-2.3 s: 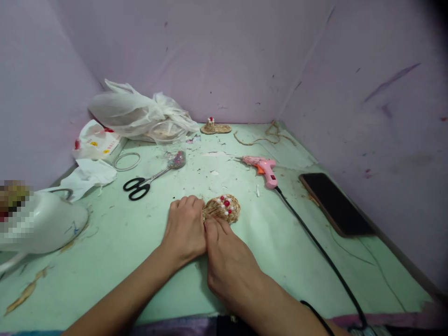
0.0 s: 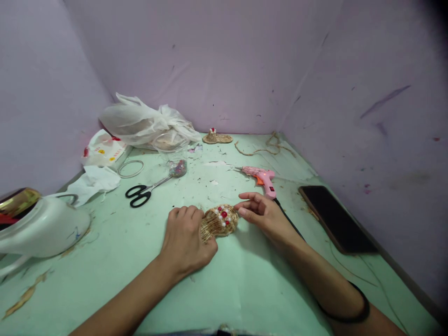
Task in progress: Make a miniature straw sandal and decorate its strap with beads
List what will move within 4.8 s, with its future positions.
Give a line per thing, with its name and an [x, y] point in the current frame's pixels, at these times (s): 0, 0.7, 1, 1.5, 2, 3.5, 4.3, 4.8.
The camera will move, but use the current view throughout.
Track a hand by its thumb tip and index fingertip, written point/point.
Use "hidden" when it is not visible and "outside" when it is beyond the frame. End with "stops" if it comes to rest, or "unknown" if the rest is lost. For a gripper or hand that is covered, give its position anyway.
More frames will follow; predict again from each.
miniature straw sandal with beaded strap: [216, 222] [217, 237] [215, 238] [219, 235] [220, 233] [217, 233] [215, 231] [220, 237]
left hand: [210, 234]/[207, 222] [203, 241]/[208, 217] [201, 239]/[200, 218] [214, 249]/[213, 239] [214, 246]/[213, 248] [212, 247]/[211, 247] [209, 247]/[211, 242] [201, 230]/[202, 226]
right hand: [237, 209]/[241, 199] [247, 224]/[241, 211] [250, 232]/[240, 218] [233, 247]/[229, 231] [225, 245]/[225, 240] [222, 244]/[226, 240] [222, 244]/[229, 238] [262, 239]/[249, 220]

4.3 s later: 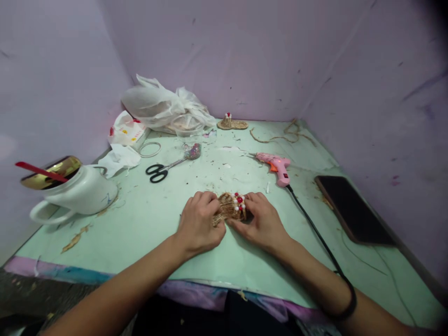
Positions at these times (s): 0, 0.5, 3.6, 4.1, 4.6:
miniature straw sandal with beaded strap: [227, 207] [229, 214] hidden [238, 121] [238, 121]
left hand: [220, 221]/[222, 217] [214, 205]/[214, 203] unknown
right hand: [232, 220]/[239, 215] [271, 219]/[259, 202] unknown

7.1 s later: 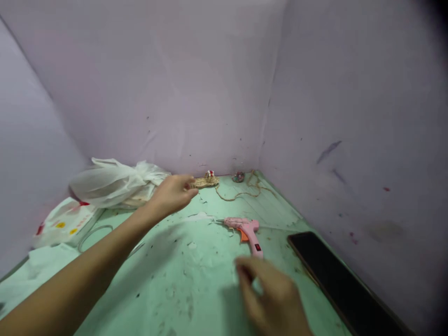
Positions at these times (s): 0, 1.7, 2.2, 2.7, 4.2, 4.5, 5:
pink hot glue gun: [245, 229] [247, 183] [238, 187] [237, 189] stops
black-handled scissors: [115, 269] [115, 269] [115, 269] hidden [124, 241] stops
white plastic bag: [122, 185] [122, 185] [122, 185] [122, 185] [132, 187] [139, 187] [129, 190]
right hand: [249, 258]/[244, 248] [243, 191]/[246, 186] [241, 193]/[247, 180] [238, 196]/[236, 190] [172, 198]/[179, 210] [166, 188]/[168, 200] [138, 182]/[139, 177]

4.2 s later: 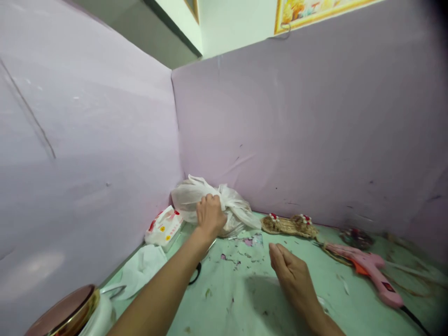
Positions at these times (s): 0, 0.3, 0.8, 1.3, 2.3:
white plastic bag: [214, 207] [217, 207] [208, 209] [214, 206] [215, 216]
left hand: [218, 208]/[217, 201] [219, 194]/[217, 188] [205, 197]/[205, 195] [179, 196]/[178, 192] [192, 213]/[194, 216]
right hand: [270, 247]/[277, 267] [261, 229]/[259, 245] [220, 204]/[221, 199] [240, 198]/[241, 194] unknown

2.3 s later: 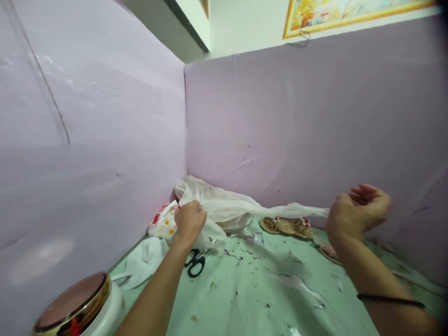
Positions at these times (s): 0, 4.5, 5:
left hand: [198, 208]/[200, 211] [213, 238]/[216, 238] [214, 243]/[215, 240]

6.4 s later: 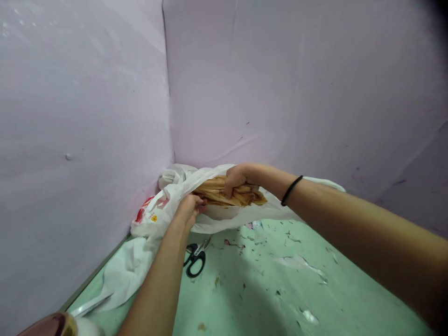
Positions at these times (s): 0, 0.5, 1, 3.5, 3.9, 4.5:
white plastic bag: [210, 201] [196, 202] [229, 205] [210, 208] [210, 208] [211, 203]
large bundle of dried husks: [225, 193] [309, 201] hidden hidden outside outside
small bunch of dried husks: hidden hidden hidden [252, 225] outside outside
left hand: [205, 188]/[205, 188] [203, 188]/[204, 188] [239, 209]/[237, 214] unknown
right hand: [225, 197]/[228, 197] [325, 214]/[301, 209] unknown

